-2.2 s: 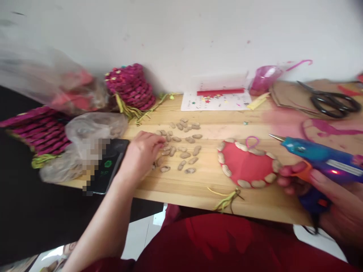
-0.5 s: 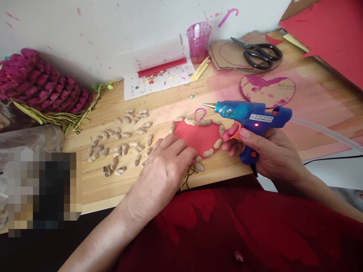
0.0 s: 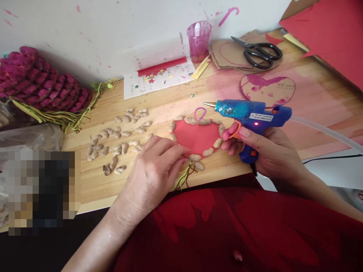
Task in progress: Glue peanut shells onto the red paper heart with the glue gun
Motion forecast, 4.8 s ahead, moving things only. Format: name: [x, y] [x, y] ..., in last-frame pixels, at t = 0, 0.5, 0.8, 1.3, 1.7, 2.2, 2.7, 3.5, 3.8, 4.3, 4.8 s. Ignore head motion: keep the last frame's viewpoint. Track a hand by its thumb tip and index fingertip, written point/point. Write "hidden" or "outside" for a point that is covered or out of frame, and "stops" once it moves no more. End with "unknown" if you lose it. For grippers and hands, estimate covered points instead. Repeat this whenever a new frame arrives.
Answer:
blue hot glue gun: [255, 118] [255, 118] [255, 118] [255, 117] [255, 117] [254, 118] [254, 118] [253, 118] [253, 118] [252, 120] [263, 160]
peanut shell: [199, 165] [201, 166] [169, 161] [169, 161] [169, 162] [168, 162] [168, 162] [168, 162] [169, 162] [172, 165] [171, 169]
peanut shell: [195, 157] [195, 157] [195, 157] [196, 157] [198, 156] [195, 157] [195, 157] [161, 153] hidden hidden hidden
left hand: [184, 157]/[190, 154] [196, 169]/[200, 165] [169, 162]/[171, 161] [192, 158]/[194, 156] [192, 156]/[195, 154] [164, 150]/[169, 149] [180, 158]/[186, 155] [157, 155]/[159, 154] [162, 161]/[167, 160] [169, 163]/[173, 164] [173, 169]/[171, 165]
right hand: [235, 129]/[230, 133] [234, 130]/[230, 134] [235, 128]/[229, 133] [234, 128]/[229, 133] [235, 129]/[227, 130] [235, 129]/[229, 132] [234, 128]/[230, 133] [232, 130]/[228, 133] [231, 129]/[229, 133] [230, 132]/[228, 135] [247, 170]/[233, 176]

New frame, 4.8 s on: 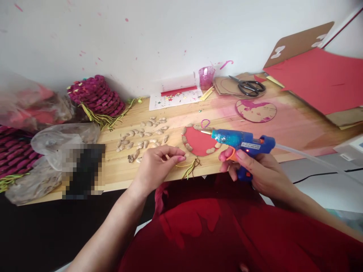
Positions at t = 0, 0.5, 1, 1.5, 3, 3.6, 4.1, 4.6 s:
blue hot glue gun: [244, 144] [241, 169] [240, 171] [238, 169] [234, 173] [234, 171] stops
peanut shell: [183, 157] [184, 161] [185, 165] [185, 164] [180, 158] stops
left hand: [185, 157]/[183, 155] [187, 166]/[183, 168] [187, 169]/[186, 166] [186, 168]/[185, 166] [181, 162]/[178, 162] [182, 162]/[178, 162] stops
right hand: [235, 151]/[227, 157] [229, 181]/[223, 189] [229, 184]/[223, 190] [227, 182]/[223, 189] [224, 186]/[222, 195] [224, 185]/[223, 196] [225, 184]/[224, 193] [223, 182]/[223, 191]

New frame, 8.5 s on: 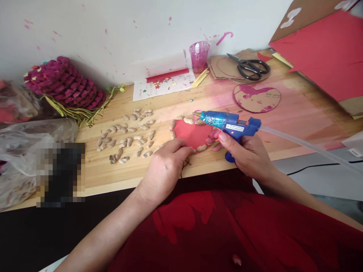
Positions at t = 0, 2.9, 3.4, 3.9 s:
left hand: [186, 152]/[193, 151] [189, 163]/[189, 163] stops

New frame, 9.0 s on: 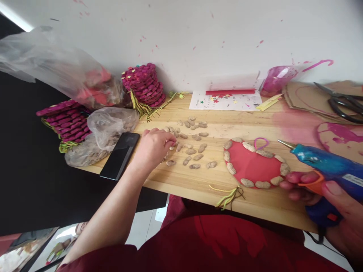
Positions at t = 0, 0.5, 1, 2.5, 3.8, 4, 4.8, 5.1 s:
blue hot glue gun: [335, 170] [350, 178] [352, 178] [352, 179] [335, 181] [335, 181] stops
peanut shell: hidden hidden [267, 205] [267, 205] [267, 205] [267, 205] [267, 205] [240, 191]
peanut shell: hidden hidden hidden [233, 174] [236, 173] [237, 173] [237, 171] [216, 166]
left hand: [172, 141]/[174, 143] [220, 166]/[222, 167] [241, 175]/[242, 176] [227, 176]/[231, 174] [227, 170]/[233, 169] [230, 171]/[235, 172] [231, 173]/[239, 168] [269, 221]/[273, 213]
right hand: [308, 177]/[299, 176] [319, 179]/[304, 179] [319, 179]/[306, 182] [319, 180]/[307, 182] [307, 183]/[291, 188] [305, 182]/[290, 188] [304, 182]/[287, 181] [304, 183]/[289, 183]

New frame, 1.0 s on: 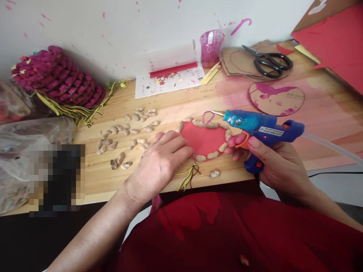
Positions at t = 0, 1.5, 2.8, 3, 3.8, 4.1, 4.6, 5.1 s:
blue hot glue gun: [264, 129] [263, 130] [254, 136] stops
peanut shell: [214, 174] [214, 174] [214, 174] [214, 174] [214, 174] [191, 170] [154, 164] [188, 154]
peanut shell: hidden [186, 156] [188, 154] [188, 154] [188, 152] [167, 154] [167, 154] hidden
left hand: [190, 155]/[195, 154] [182, 159]/[185, 156] [179, 154]/[184, 151] [182, 155]/[187, 153] [183, 156]/[190, 149] [219, 187]/[223, 178] [153, 164]/[157, 160] [181, 153]/[184, 153]
right hand: [245, 138]/[237, 143] [245, 139]/[237, 143] [237, 144]/[228, 153] [236, 144]/[228, 153] [236, 144]/[226, 147] stops

